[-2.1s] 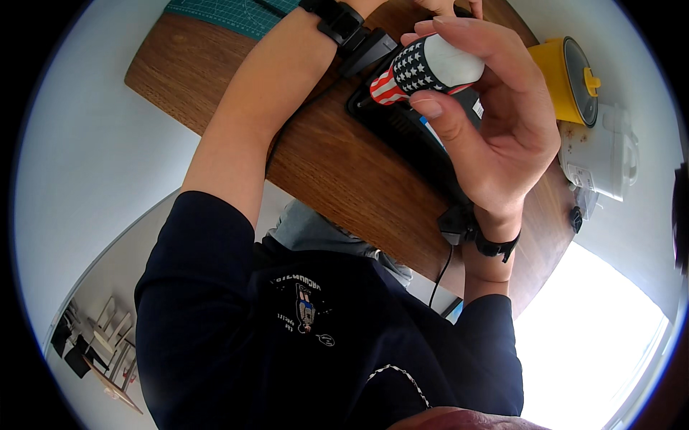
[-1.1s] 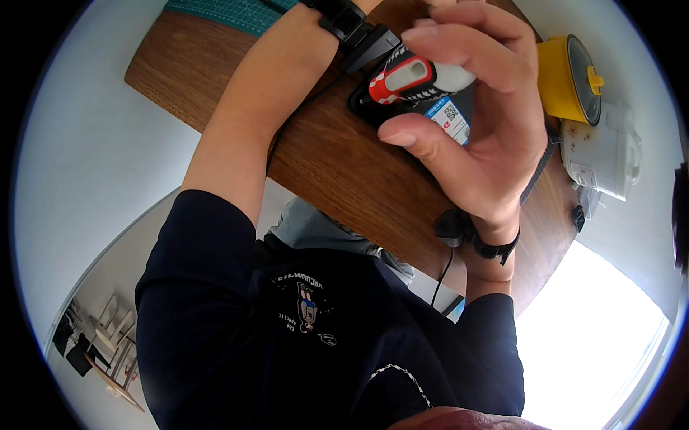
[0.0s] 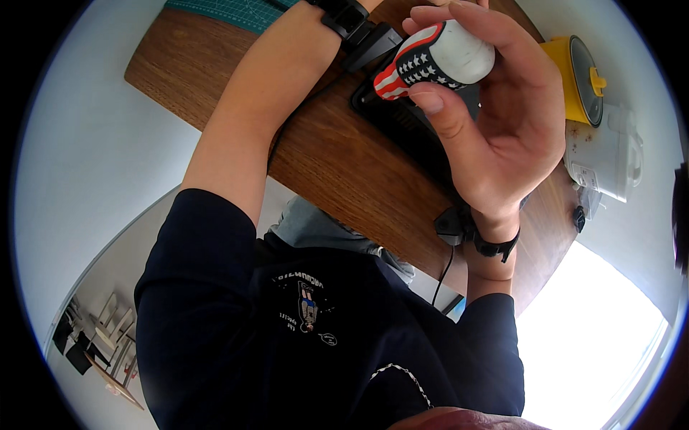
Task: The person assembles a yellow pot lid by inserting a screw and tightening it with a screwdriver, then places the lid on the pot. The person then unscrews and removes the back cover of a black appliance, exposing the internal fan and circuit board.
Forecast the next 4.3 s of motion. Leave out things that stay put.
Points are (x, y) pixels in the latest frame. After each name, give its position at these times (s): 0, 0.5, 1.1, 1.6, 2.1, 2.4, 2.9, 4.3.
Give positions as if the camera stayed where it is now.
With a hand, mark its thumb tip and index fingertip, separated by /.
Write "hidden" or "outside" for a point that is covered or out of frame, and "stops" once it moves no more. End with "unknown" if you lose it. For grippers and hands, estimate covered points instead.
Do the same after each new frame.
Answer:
stars-and-stripes screwdriver: (407, 71) (407, 72) (406, 73) (409, 75) (472, 72) (612, 91) (638, 110) (643, 166)

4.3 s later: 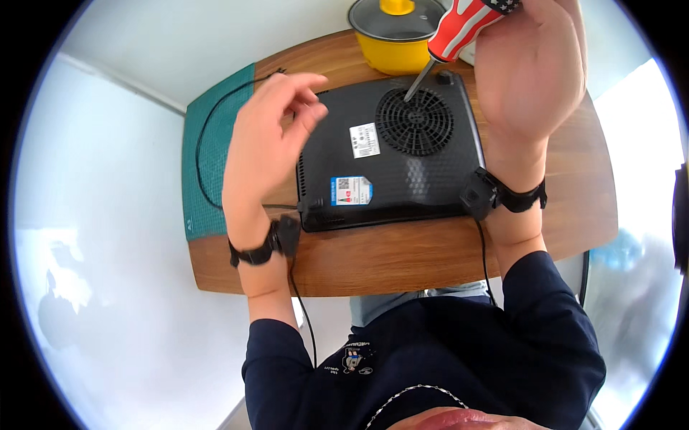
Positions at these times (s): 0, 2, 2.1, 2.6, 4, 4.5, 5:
stars-and-stripes screwdriver: (461, 26) (507, 137) stops
black induction cooker base with coil and fan: (388, 153) (376, 199) (376, 197) (361, 185) (359, 165) (351, 168) (360, 134)
left hand: (320, 108)/(321, 84) (324, 188)/(309, 169) (326, 186)/(309, 167) (317, 170)/(307, 156) (325, 159)/(307, 143) (313, 162)/(299, 146) (321, 131)/(307, 117)

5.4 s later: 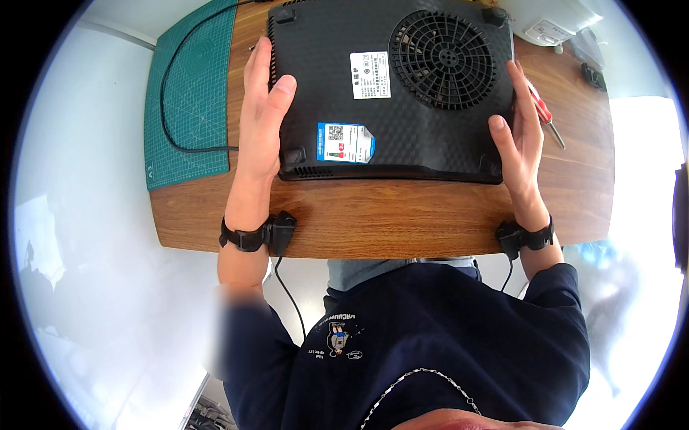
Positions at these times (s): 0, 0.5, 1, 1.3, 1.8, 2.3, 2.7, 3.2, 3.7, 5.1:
black induction cooker base with coil and fan: (390, 91) (296, 315) (292, 314) (273, 342) (252, 335) (290, 351) (300, 340) (306, 348) (302, 319) (265, 367)
black induction cooker top panel: hidden hidden (323, 320) (323, 320) (323, 320) (323, 320) (323, 320) (323, 320) (327, 258) (263, 418)
left hand: (283, 79)/(268, 43) (164, 296)/(134, 218) (141, 291)/(129, 212) (145, 316)/(114, 241) (144, 323)/(113, 250) (110, 281)/(157, 289) (117, 282)/(163, 299) (111, 297)/(147, 307) (320, 316)/(310, 310) (226, 413)/(230, 421)
right hand: (493, 124)/(517, 71) (496, 337)/(590, 251) (513, 361)/(608, 266) (518, 387)/(615, 276) (536, 389)/(617, 289) (552, 413)/(615, 301) (611, 334)/(607, 207) (549, 333)/(529, 297) (446, 338)/(421, 336) (398, 396)/(375, 382)

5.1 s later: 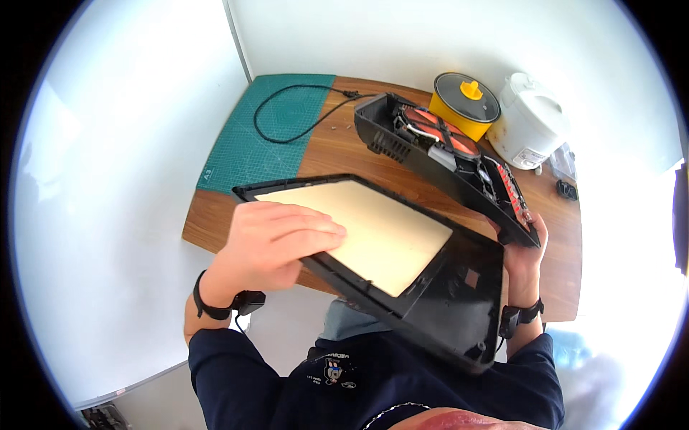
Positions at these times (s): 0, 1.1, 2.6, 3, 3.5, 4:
black induction cooker base with coil and fan: (452, 159) (433, 185) (463, 176) (461, 174) (478, 187) (478, 187)
black induction cooker top panel: (393, 253) (213, 53) (345, 99) (357, 101) (394, 132) (394, 132)
left hand: (314, 240)/(330, 240) (167, 73)/(169, 72) (368, 110)/(361, 106) (387, 107)/(374, 104) (468, 162)/(465, 145) (471, 186)/(468, 162)
right hand: (527, 211)/(512, 200) (516, 230)/(504, 214) (529, 195)/(518, 186) (525, 185)/(517, 181) (532, 190)/(531, 197) (532, 201)/(537, 189)

